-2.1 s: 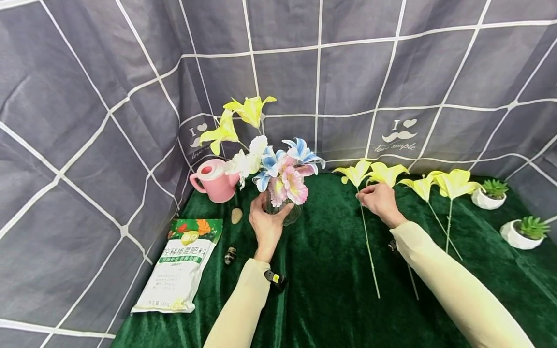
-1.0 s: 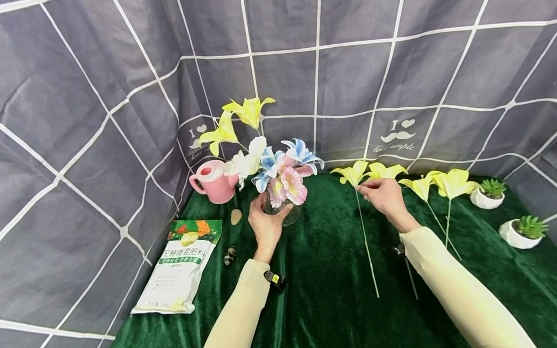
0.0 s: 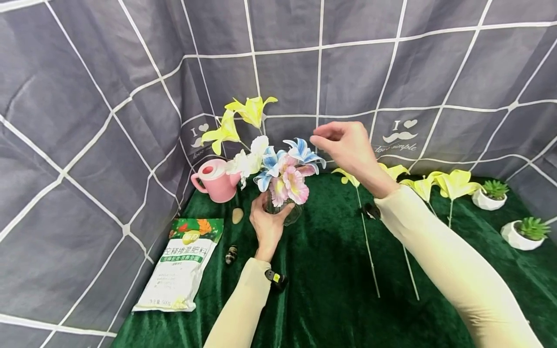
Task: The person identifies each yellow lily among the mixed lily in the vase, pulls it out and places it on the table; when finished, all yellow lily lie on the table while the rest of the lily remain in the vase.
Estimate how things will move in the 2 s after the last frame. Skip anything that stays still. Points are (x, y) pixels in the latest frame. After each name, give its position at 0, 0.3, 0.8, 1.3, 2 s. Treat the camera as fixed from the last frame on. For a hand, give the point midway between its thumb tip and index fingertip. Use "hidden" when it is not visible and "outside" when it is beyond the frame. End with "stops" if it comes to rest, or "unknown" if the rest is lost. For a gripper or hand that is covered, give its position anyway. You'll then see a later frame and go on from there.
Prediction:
yellow lily: (254, 114) (254, 114) (254, 114) (254, 114) (263, 104)
right hand: (315, 136) (286, 128) (269, 133) (266, 137) (270, 130)

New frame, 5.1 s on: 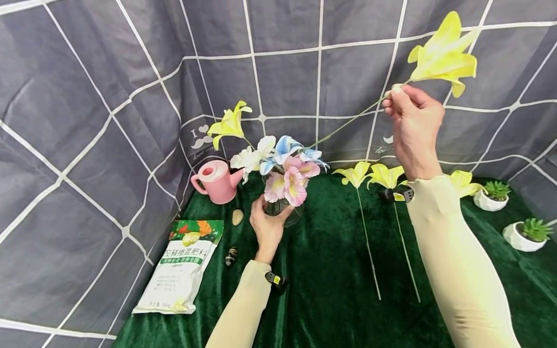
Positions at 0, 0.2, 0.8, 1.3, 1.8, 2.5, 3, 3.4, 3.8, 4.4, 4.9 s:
yellow lily: (438, 62) (457, 59) (539, 57) (502, 64) (369, 134) (328, 173) (327, 177) (326, 177) stops
right hand: (394, 87) (408, 85) (481, 82) (461, 112) (366, 163) (332, 194) (332, 198) (329, 198) (332, 194) (339, 162) (298, 140)

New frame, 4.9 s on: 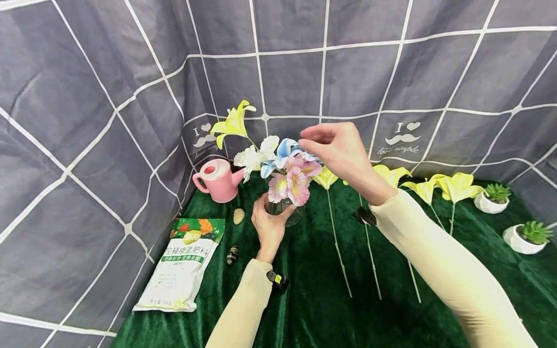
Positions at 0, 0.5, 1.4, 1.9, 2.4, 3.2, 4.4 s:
yellow lily: (234, 124) (234, 124) (237, 121) (243, 105) (274, 73) (322, 75) (427, 38)
right hand: (302, 140) (262, 135) (257, 145) (260, 134) (276, 110) (302, 106) (382, 70)

